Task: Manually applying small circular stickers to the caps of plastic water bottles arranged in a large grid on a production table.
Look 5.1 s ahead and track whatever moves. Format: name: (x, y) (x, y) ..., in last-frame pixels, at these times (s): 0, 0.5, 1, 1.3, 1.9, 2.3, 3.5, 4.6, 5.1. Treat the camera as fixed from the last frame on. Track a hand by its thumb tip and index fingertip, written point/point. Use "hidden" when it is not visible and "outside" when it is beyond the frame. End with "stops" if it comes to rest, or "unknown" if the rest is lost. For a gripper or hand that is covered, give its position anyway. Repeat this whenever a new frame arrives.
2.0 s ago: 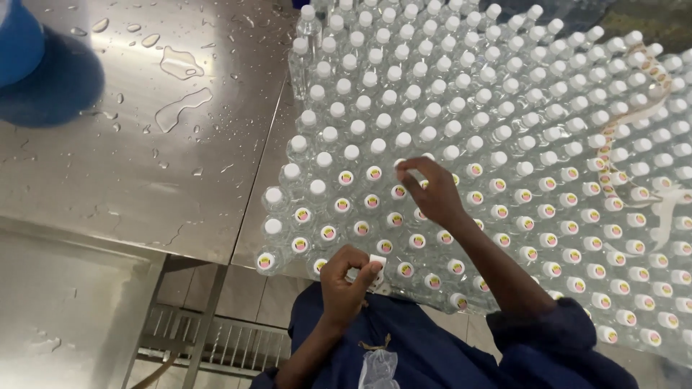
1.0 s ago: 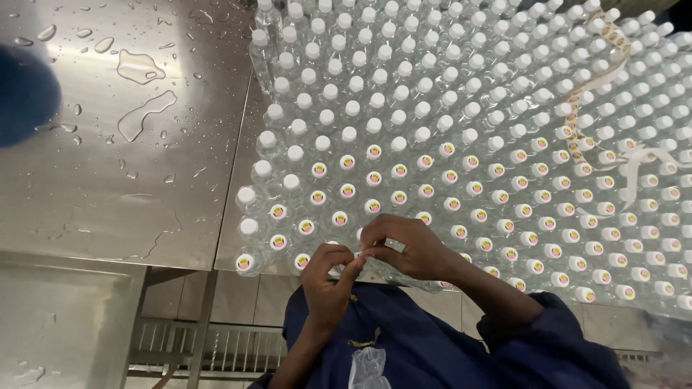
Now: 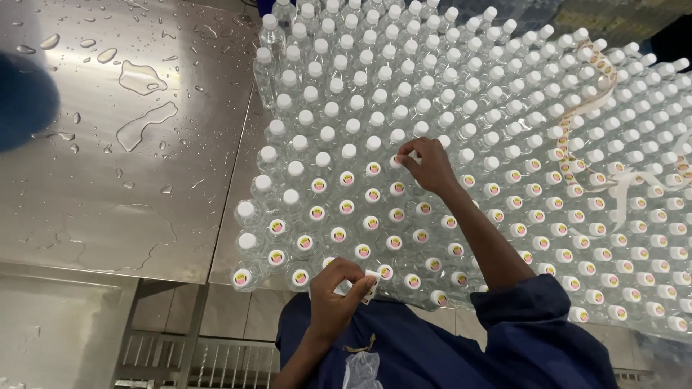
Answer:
nearly empty white sticker backing strip: (371, 278) (361, 274) (352, 271) (346, 276) (339, 298) (330, 293) (344, 271) (309, 289) (309, 315)
left hand: (373, 276)/(364, 287) (362, 268)/(356, 282) (359, 272)/(351, 264) (348, 273)/(346, 275) (343, 300)/(332, 311) (334, 293)/(324, 305) (344, 273)/(343, 281) (317, 288)/(309, 299) (311, 318)/(306, 324)
right hand: (397, 157)/(399, 159) (395, 154)/(393, 151) (359, 269)/(354, 258) (352, 273)/(348, 268) (289, 196)/(297, 197) (288, 194)/(295, 193) (350, 273)/(343, 263) (301, 280)/(297, 275) (242, 241)/(247, 240)

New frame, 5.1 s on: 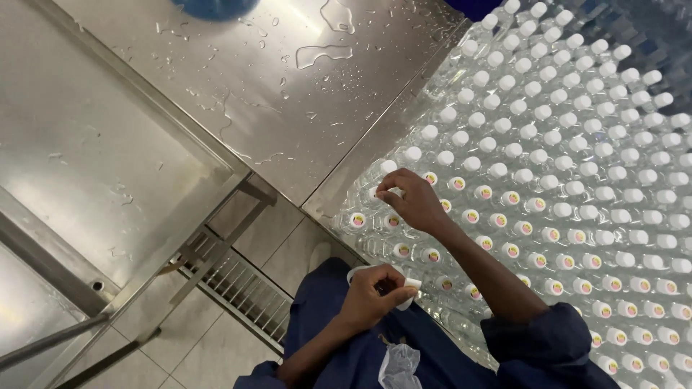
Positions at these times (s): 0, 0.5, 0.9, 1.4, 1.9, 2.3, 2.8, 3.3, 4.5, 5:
nearly empty white sticker backing strip: (411, 286) (415, 281) (474, 270) outside outside outside (636, 217) (646, 190) (648, 181) outside
left hand: (415, 290)/(402, 292) (410, 287)/(397, 291) (408, 273)/(397, 277) (424, 265)/(413, 258) (436, 259)/(431, 259) (443, 266)/(436, 268) (444, 266)/(437, 271) (448, 263)/(441, 268) (448, 260)/(442, 261) (456, 255)/(455, 256)
right hand: (379, 192)/(379, 194) (375, 190)/(376, 170) (395, 183)/(391, 177) (434, 261)/(429, 252) (441, 267)/(439, 262) (470, 210)/(463, 210) (478, 160)/(479, 163) (482, 163)/(480, 166) (480, 154)/(475, 157) (470, 274)/(469, 255)

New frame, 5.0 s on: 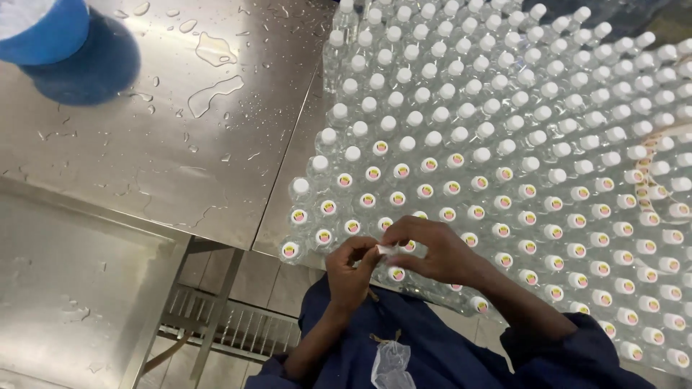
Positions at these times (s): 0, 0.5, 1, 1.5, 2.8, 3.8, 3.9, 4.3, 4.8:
nearly empty white sticker backing strip: (384, 251) outside outside outside hidden hidden hidden hidden hidden
paper strip full of round pink-yellow stickers: (642, 178) (642, 178) (642, 178) (648, 164) (520, 318) (339, 368) (331, 374) (322, 355) (382, 368)
left hand: (378, 244)/(379, 244) (396, 281)/(397, 275) (493, 273)/(489, 271) (478, 281)/(474, 278) (519, 285)/(528, 272) (349, 355)/(358, 332) (337, 355)/(356, 333) (339, 352)/(351, 331) (372, 382)/outside
right hand: (385, 262)/(381, 244) outside outside (639, 177)/(642, 178) (529, 346)/(516, 315) (348, 371)/(338, 340) (356, 376)/(335, 350) (340, 368)/(341, 366) (414, 318)/(411, 317)

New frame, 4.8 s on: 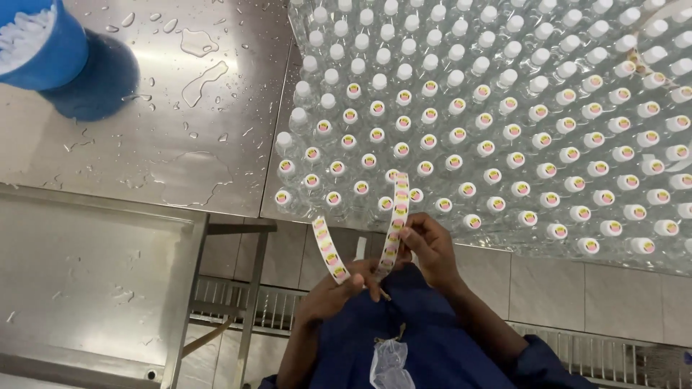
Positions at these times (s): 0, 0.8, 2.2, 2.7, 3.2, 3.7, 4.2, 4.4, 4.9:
paper strip full of round pink-yellow stickers: (373, 270) (429, 235) (300, 117) (310, 114) (312, 131) (309, 136) (295, 127) (290, 120) (288, 118)
left hand: (362, 278)/(377, 300) (419, 246)/(434, 252) (351, 196)/(355, 192) (364, 189)/(362, 185) (367, 206)/(363, 204) (365, 207)/(360, 206) (346, 179)/(348, 181) (351, 170)/(349, 172) (346, 176)/(340, 162)
right hand: (404, 231)/(403, 232) (444, 207)/(432, 203) (357, 192)/(352, 182) (371, 182)/(364, 178) (385, 68)/(385, 69) (382, 76)/(381, 78) (396, 100)/(393, 94) (353, 162)/(348, 152) (352, 168)/(347, 158)

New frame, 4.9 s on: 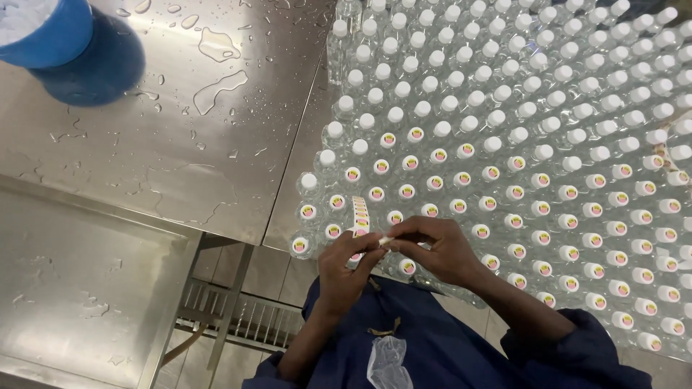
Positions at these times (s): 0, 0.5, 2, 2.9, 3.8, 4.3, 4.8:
paper strip full of round pink-yellow stickers: (364, 229) (372, 231) (390, 238) (385, 223) (392, 234) (391, 240) (392, 229)
left hand: (383, 249)/(378, 234) (385, 247)/(381, 252) (396, 251)/(389, 261) (394, 242)/(388, 247) (400, 250)/(396, 254) (401, 257)/(394, 263) (399, 238)/(388, 248)
right hand: (391, 243)/(386, 231) (389, 247)/(387, 243) (461, 113)/(454, 111) (401, 238)/(400, 233) (471, 118)/(474, 120) (483, 110)/(484, 108) (404, 242)/(400, 232)

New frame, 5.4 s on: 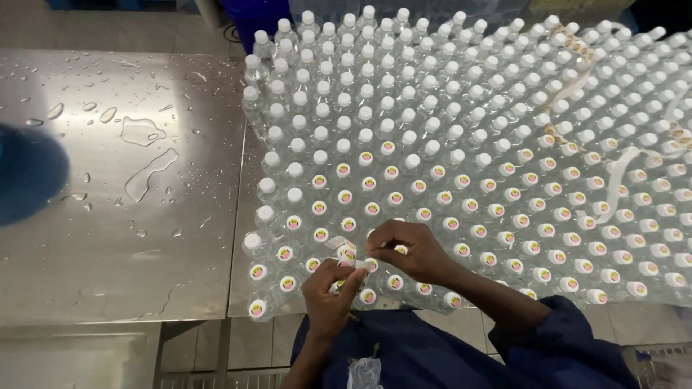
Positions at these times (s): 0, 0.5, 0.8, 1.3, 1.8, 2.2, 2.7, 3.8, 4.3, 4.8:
paper strip full of round pink-yellow stickers: (348, 257) (351, 263) (351, 262) (352, 266) (354, 264) (353, 259) (365, 265) (372, 265) (393, 255) (401, 262)
left hand: (363, 270)/(361, 275) (364, 278)/(362, 286) (362, 277)/(362, 286) (362, 281)/(361, 287) (364, 275)/(358, 283) (365, 278)/(364, 272) (376, 281)/(372, 288) (379, 277)/(377, 287) (406, 272)/(399, 279) (415, 276)/(411, 278)
right hand: (371, 253)/(369, 249) (416, 154)/(418, 158) (413, 157)/(415, 159) (410, 149)/(415, 151) (367, 277)/(364, 268) (373, 272)/(370, 268) (458, 149)/(460, 149) (470, 143)/(467, 140) (416, 275)/(415, 269) (423, 272)/(422, 268)

